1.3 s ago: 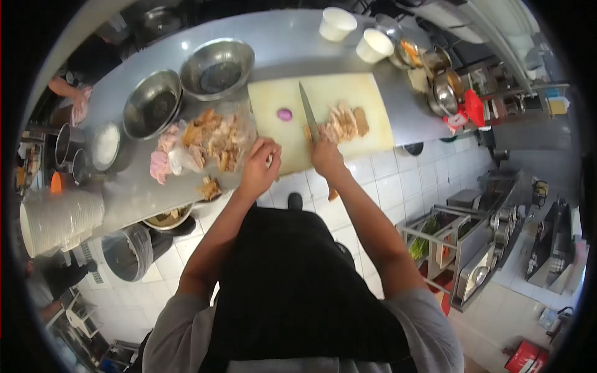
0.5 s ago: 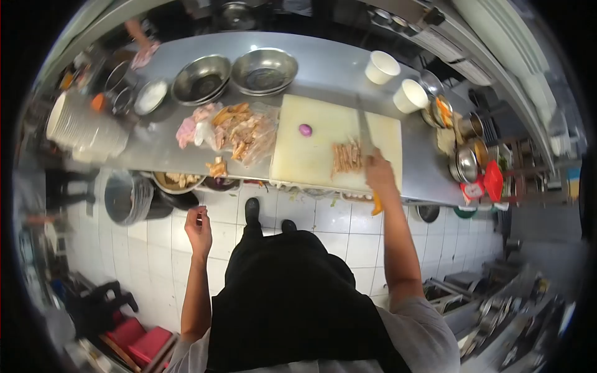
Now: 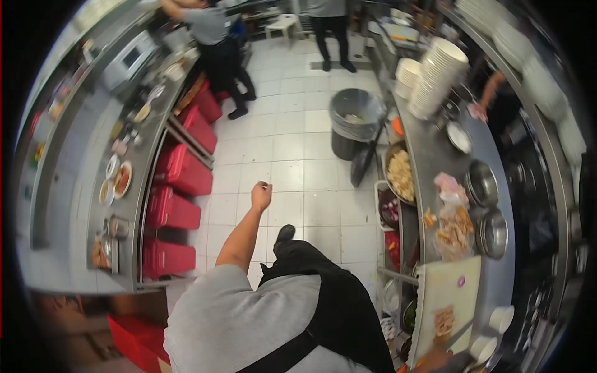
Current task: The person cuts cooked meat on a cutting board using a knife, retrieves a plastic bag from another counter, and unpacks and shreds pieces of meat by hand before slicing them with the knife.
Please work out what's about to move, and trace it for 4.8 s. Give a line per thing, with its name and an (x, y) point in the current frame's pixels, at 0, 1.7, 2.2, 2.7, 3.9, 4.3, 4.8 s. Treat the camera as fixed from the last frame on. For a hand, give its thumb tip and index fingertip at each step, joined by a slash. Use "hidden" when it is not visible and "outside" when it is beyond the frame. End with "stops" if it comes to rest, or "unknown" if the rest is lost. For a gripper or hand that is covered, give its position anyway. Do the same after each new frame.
small steel pot of meat: hidden (323, 178) hidden hidden (451, 163) stops
bunch of sliced meat strips: (444, 322) (444, 322) (444, 322) hidden (457, 308) (462, 305) (496, 217)
left hand: (270, 183)/(267, 185) (304, 168)/(307, 170) unknown
right hand: (443, 346)/(447, 347) (358, 285)/(366, 284) unknown

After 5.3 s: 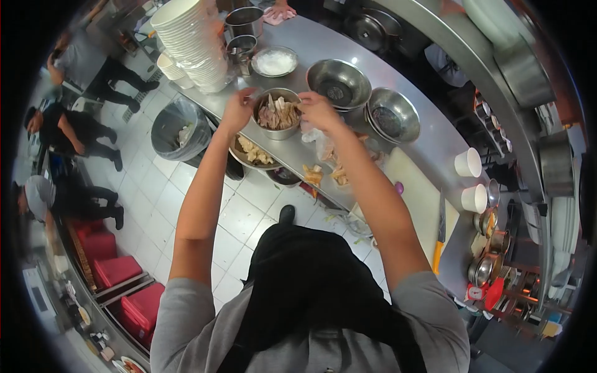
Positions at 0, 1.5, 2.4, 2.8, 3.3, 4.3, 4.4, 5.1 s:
large knife with orange handle: (441, 233) (411, 243) (412, 238) (411, 244) (421, 244) (417, 236) (419, 235) (415, 223)
large piece of cooked meat: hidden hidden (354, 133) (360, 127) (411, 215) (414, 232) stops
left hand: (256, 98)/(255, 86) (331, 148)/(335, 144) (354, 142)/(361, 134) (359, 136)/(366, 125) (404, 214)/(414, 208) (411, 225)/(413, 226) stops
right hand: (299, 103)/(301, 96) (410, 258)/(410, 253) (411, 252)/(411, 249) (410, 259)/(410, 254) (420, 256)/(419, 256) (415, 247)/(420, 244) (418, 248)/(423, 244) (414, 231)/(418, 231)

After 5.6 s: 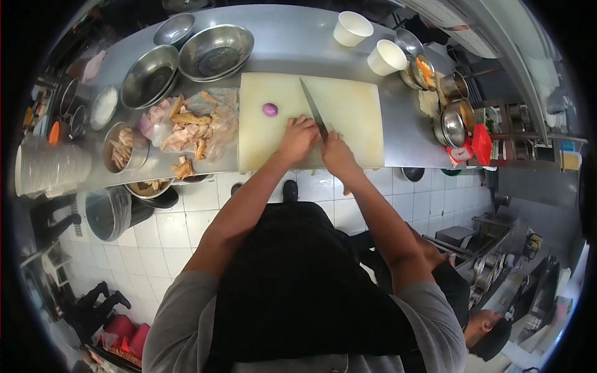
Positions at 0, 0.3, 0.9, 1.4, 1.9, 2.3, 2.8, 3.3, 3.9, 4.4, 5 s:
large knife with orange handle: (323, 131) (320, 123) (323, 140) (312, 133) (312, 137) (312, 139) (328, 137) (318, 143) (315, 133) (317, 139) (323, 135)
large piece of cooked meat: (316, 136) (314, 137) (310, 139) (315, 140) (317, 139) (317, 139) (315, 145) (326, 139) (326, 136) (326, 137) (333, 136)
left hand: (313, 136)/(315, 135) (309, 136)/(312, 130) (301, 135)/(305, 130) (301, 137)/(306, 133) (301, 138)/(308, 133) (300, 138)/(307, 133) (310, 133)/(313, 130) (308, 136)/(312, 134) (306, 132)/(312, 128) (308, 136)/(310, 134) (305, 143)/(310, 140)
right hand: (324, 142)/(331, 139) (323, 130)/(328, 127) (323, 149)/(329, 139) (318, 150)/(323, 141) (315, 149)/(323, 139) (315, 153)/(320, 145) (331, 147)/(335, 140) (320, 155)/(325, 151) (317, 146)/(323, 142) (319, 153)/(324, 148) (324, 146)/(329, 141)

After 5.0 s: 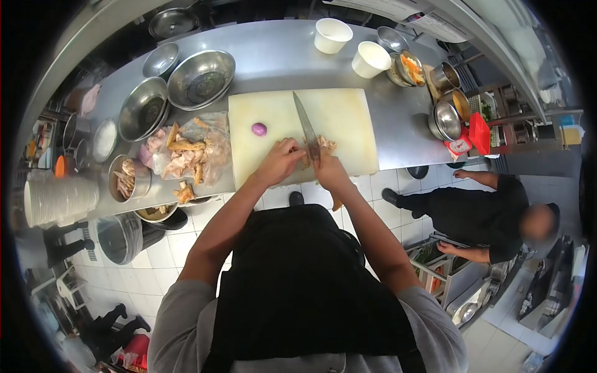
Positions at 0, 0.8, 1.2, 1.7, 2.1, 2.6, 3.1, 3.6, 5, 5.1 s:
large knife with orange handle: (313, 147) (304, 155) (307, 147) (317, 149) (237, 146) (137, 170) (292, 160) (268, 164) (307, 157) (308, 156)
large piece of cooked meat: (322, 147) (322, 148) (322, 148) (313, 147) (225, 137) (127, 173) (127, 173) (127, 173) hidden hidden
small browned piece of meat: hidden hidden hidden hidden hidden hidden (199, 162) hidden (300, 159) (300, 159)
left hand: (296, 157)/(300, 154) (295, 159)/(299, 154) (293, 156)/(297, 148) (315, 144)/(306, 127) (224, 141)/(211, 125) (100, 178)/(106, 168) (197, 167)/(195, 155) (236, 166)/(234, 153) (293, 158)/(297, 153) (293, 158)/(297, 153)
right hand: (315, 158)/(320, 152) (308, 171)/(314, 163) (312, 156)/(318, 150) (318, 176)/(324, 169) (251, 174)/(254, 165) (142, 173)/(143, 161) (293, 174)/(298, 171) (276, 175)/(282, 171) (311, 168)/(317, 164) (311, 168)/(317, 163)

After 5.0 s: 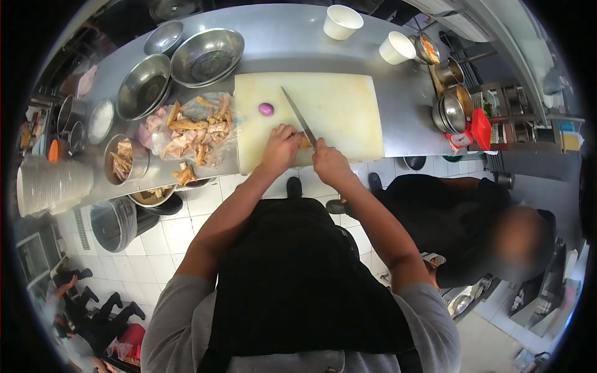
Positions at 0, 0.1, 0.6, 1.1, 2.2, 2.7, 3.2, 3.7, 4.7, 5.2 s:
large knife with orange handle: (312, 140) (314, 140) (305, 134) (306, 133) (324, 133) (327, 140) (316, 141) (313, 132) (333, 143) (331, 139)
small browned piece of meat: (305, 143) (305, 143) (305, 144) (303, 141) hidden (330, 124) stops
pale pink piece of meat: hidden hidden hidden hidden (225, 101) (304, 144) (306, 141) (304, 137) (283, 127) hidden
left hand: (299, 141)/(303, 135) (299, 141)/(303, 136) (295, 142)/(300, 136) (295, 144)/(300, 138) (222, 101)/(220, 95) (296, 135)/(299, 127) (299, 135)/(301, 130) (296, 134)/(299, 130) (272, 132)/(278, 126) (219, 116)/(218, 109)
right hand: (316, 152)/(322, 147) (316, 151)/(323, 147) (307, 146)/(315, 142) (308, 145)/(316, 141) (325, 142)/(330, 138) (332, 149)/(336, 146) (319, 152)/(326, 145) (314, 144)/(321, 137) (335, 154)/(336, 156) (333, 147)/(336, 148)

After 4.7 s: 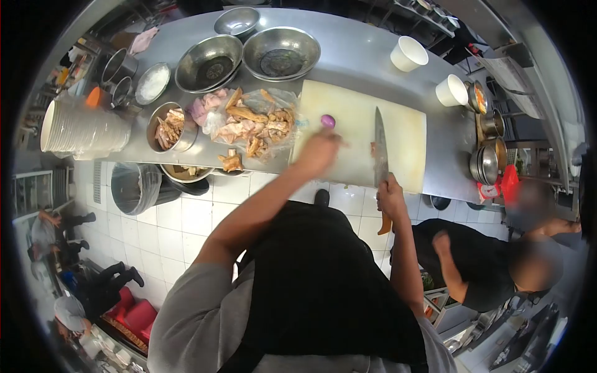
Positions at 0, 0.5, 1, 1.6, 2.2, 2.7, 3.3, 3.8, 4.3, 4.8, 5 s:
large knife with orange handle: (382, 170) (379, 165) (368, 164) (374, 162) (375, 159) (371, 151) (372, 155) (376, 148) (372, 154) stops
brown chunk of cooked meat: hidden (282, 116) (282, 115) (360, 149) (368, 157) stops
left hand: (330, 144)/(337, 140) (280, 114)/(280, 107) (277, 118)/(277, 110) (354, 149)/(354, 145) (366, 151)/(370, 150) (365, 151)/(370, 149) (365, 156)/(369, 155) (365, 152)/(370, 150) (364, 155)/(367, 152) stops
right hand: (381, 180)/(381, 181) (379, 173)/(382, 174) (371, 173)/(373, 173) (374, 173)/(379, 169) (376, 169)/(382, 167) (370, 164)/(376, 163) (372, 167)/(378, 163) (378, 155)/(386, 140) (370, 167)/(378, 164) (372, 160)/(379, 154) (372, 166)/(381, 158)

